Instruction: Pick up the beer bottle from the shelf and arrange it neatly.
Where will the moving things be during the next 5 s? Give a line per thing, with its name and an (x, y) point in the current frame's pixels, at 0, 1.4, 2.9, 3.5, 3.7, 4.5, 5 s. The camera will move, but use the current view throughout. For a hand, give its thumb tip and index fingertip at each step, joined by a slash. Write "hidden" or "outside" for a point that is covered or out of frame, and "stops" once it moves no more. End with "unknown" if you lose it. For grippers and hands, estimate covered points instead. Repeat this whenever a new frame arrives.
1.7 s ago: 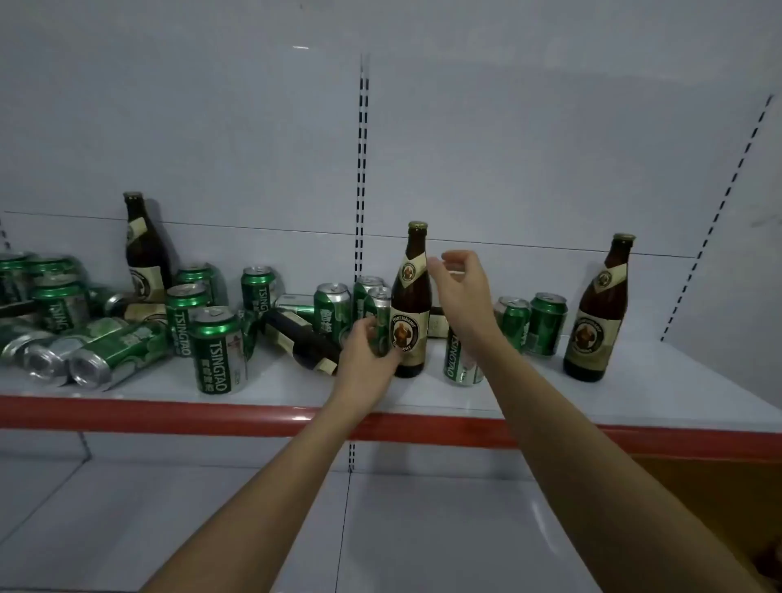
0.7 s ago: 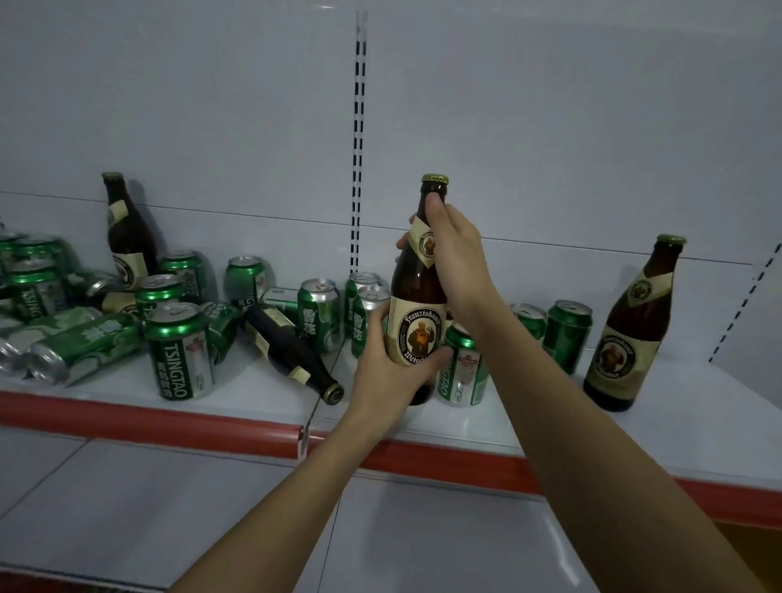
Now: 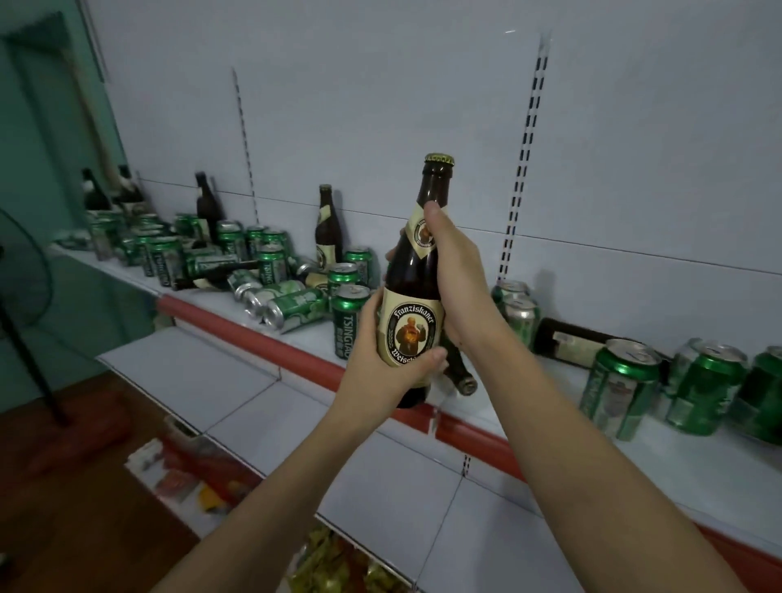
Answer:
brown beer bottle with cream label: (414, 287) (96, 214) (57, 158) (100, 197) (103, 199) (117, 203) (114, 202)
left hand: (442, 354)/(401, 285) (107, 243)/(93, 215) (74, 183)/(64, 161) (109, 219)/(116, 202) (111, 222)/(118, 205) stops
right hand: (423, 205)/(401, 239) (88, 211)/(103, 197) (42, 121)/(52, 121) (94, 164)/(103, 166) (97, 167)/(107, 169) (119, 206)/(123, 206) (112, 209)/(124, 212)

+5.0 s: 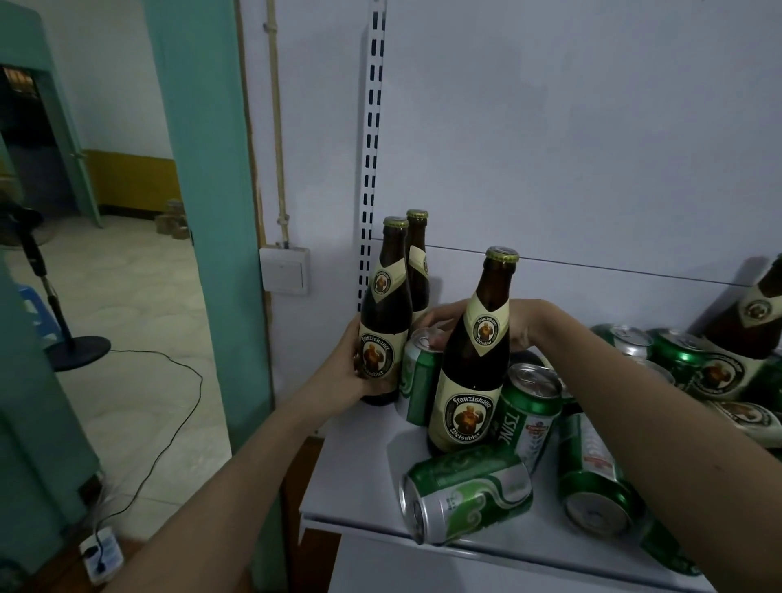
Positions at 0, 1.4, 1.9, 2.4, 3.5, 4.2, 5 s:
brown beer bottle with cream label: (384, 318) (408, 317) stops
green and silver beer can: (466, 493) (466, 493) (448, 498) (545, 505) outside (774, 456) outside
left hand: (394, 389)/(379, 315) (417, 377)/(425, 377) (442, 456)/(436, 455) (541, 530)/(507, 416) (572, 528)/(540, 510) (566, 509)/(549, 497) (504, 435)/(438, 341)
right hand: (435, 349)/(420, 339) (532, 321)/(510, 321) (439, 547)/(425, 454) (567, 492)/(569, 407) (772, 398)/outside (749, 397)/(753, 380) (494, 334)/(501, 301)

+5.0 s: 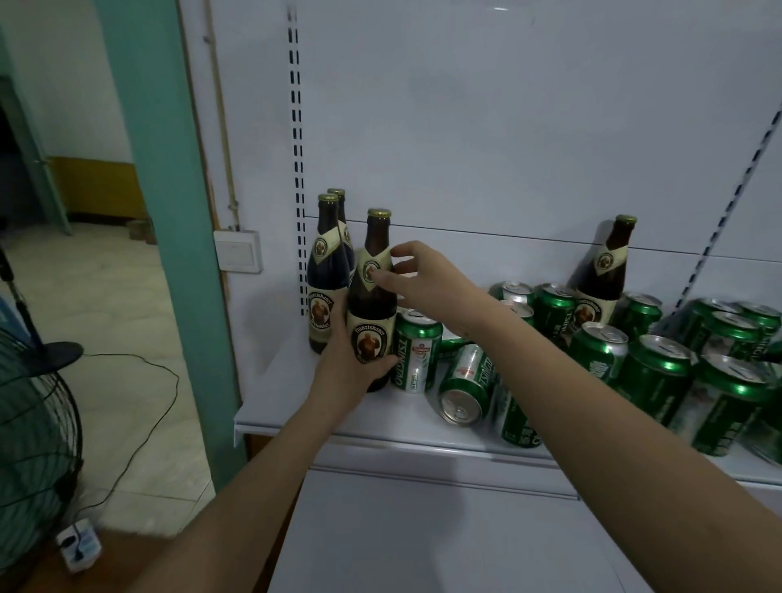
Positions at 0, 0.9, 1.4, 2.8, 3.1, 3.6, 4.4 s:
brown beer bottle with cream label: (371, 303) (320, 298) (320, 289) (321, 274) stops
green and silver beer can: hidden (377, 297) (377, 297) (391, 256) (415, 245) (505, 235) (704, 312)
left hand: (398, 358)/(347, 289) (351, 355)/(296, 294) (353, 341)/(321, 302) (368, 282)/(356, 265) (433, 256)/(394, 220) (506, 245)/(479, 205) (724, 335)/(691, 275)
right hand: (374, 272)/(389, 253) (310, 326)/(338, 278) (319, 321)/(336, 282) (371, 227)/(397, 209) (397, 210)/(421, 197) (506, 184)/(513, 182) (702, 276)/(725, 264)

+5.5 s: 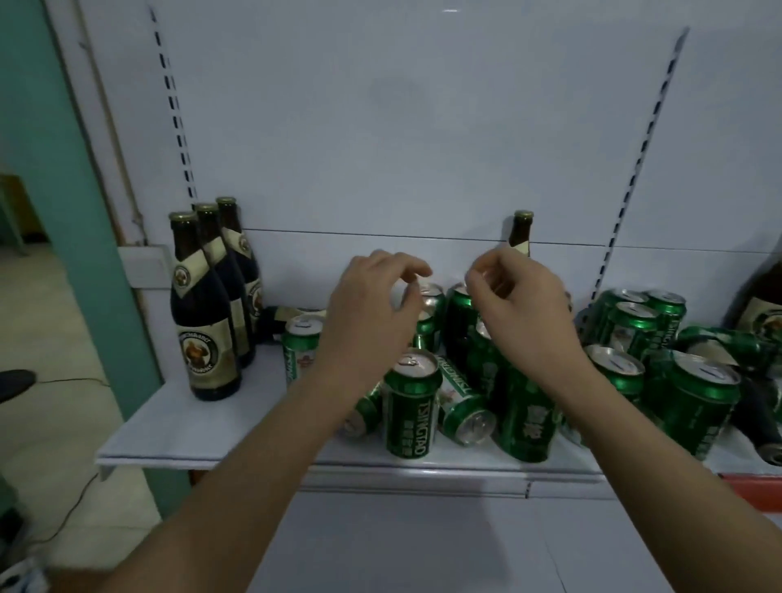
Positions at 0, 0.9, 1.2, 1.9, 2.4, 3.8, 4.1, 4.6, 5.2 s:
brown beer bottle with cream label: (291, 322) (332, 321) (332, 321) (332, 296) (337, 271) (304, 276) (270, 278) (272, 276) (276, 265)
left hand: (414, 284)/(427, 272) (317, 330)/(334, 307) (316, 335)/(328, 315) (316, 314)/(327, 283) (350, 257)/(338, 247) (83, 190)/(108, 191) (182, 275)/(220, 293) (191, 262)/(239, 276) (164, 283)/(224, 279)
right hand: (471, 270)/(470, 280) (380, 326)/(380, 317) (379, 326)/(382, 318) (378, 268)/(380, 277) (322, 221)/(331, 217) (300, 274)/(311, 273) (273, 274)/(281, 274) (267, 274)/(286, 266) (237, 300)/(228, 295)

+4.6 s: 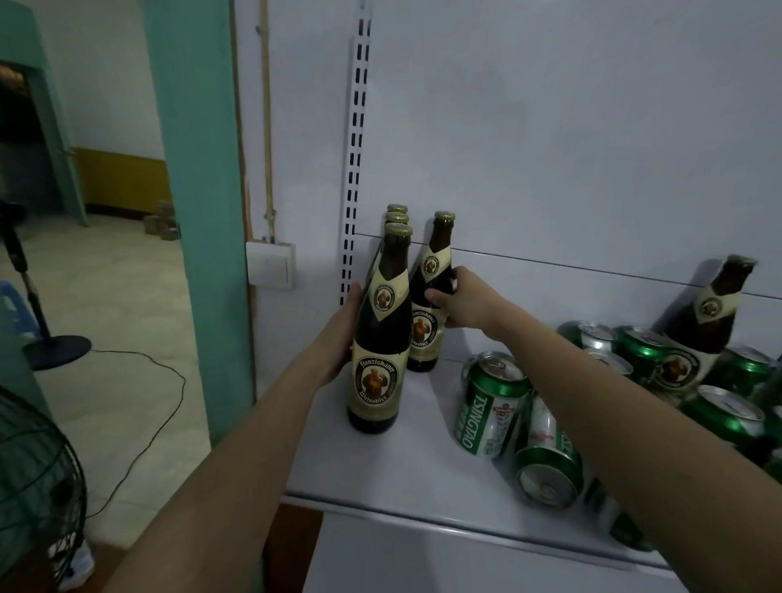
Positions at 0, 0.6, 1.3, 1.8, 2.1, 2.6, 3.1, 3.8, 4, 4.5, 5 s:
brown beer bottle with cream label: (696, 333) (696, 333) (696, 333) (696, 333) (696, 333) (696, 333) (707, 331) (771, 269) outside outside outside
left hand: (362, 274)/(390, 292) (355, 301)/(393, 297) (324, 224)/(347, 217) (658, 268)/(675, 265) (720, 353)/(716, 352) (753, 296)/(715, 259) (745, 280)/(726, 286) outside outside outside outside/(781, 181)
right hand: (426, 294)/(439, 286) (416, 324)/(391, 315) (465, 304)/(447, 300) (666, 286)/(642, 299) outside (774, 328)/(760, 326) (715, 349)/(715, 322) (763, 269)/(744, 269) outside/(764, 258) outside/(776, 236) outside/(771, 215)

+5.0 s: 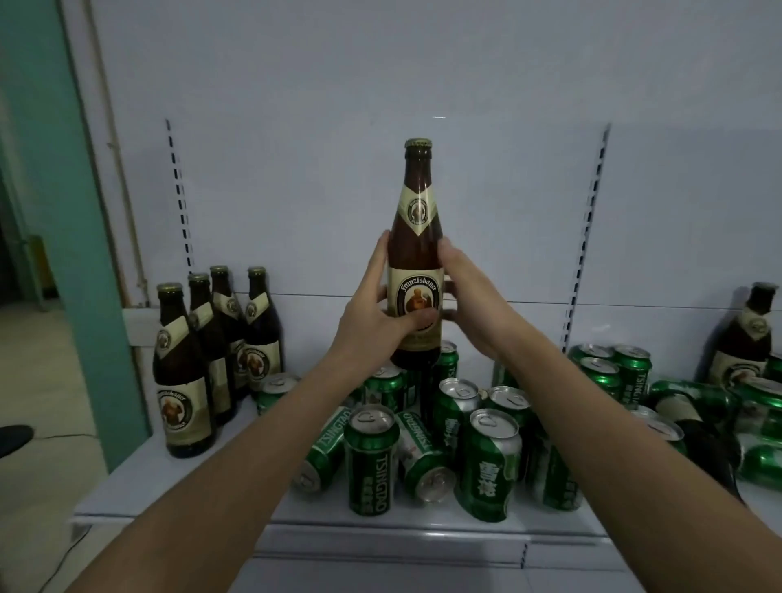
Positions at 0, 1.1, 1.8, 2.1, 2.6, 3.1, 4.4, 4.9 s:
brown beer bottle with cream label: (415, 259) (257, 267) (247, 326) (245, 343) (251, 350) (251, 337) stops
left hand: (437, 315)/(388, 229) (266, 322)/(227, 283) (264, 370)/(239, 346) (264, 378)/(247, 358) (283, 391)/(275, 375) (308, 377)/(276, 347) (461, 377)/(469, 369) (488, 393)/(491, 385)
right hand: (438, 236)/(416, 249) (243, 196)/(250, 196) (233, 268)/(247, 272) (232, 288)/(244, 299) (240, 298)/(262, 298) (316, 319)/(320, 330) (529, 354)/(526, 356) (519, 408)/(506, 389)

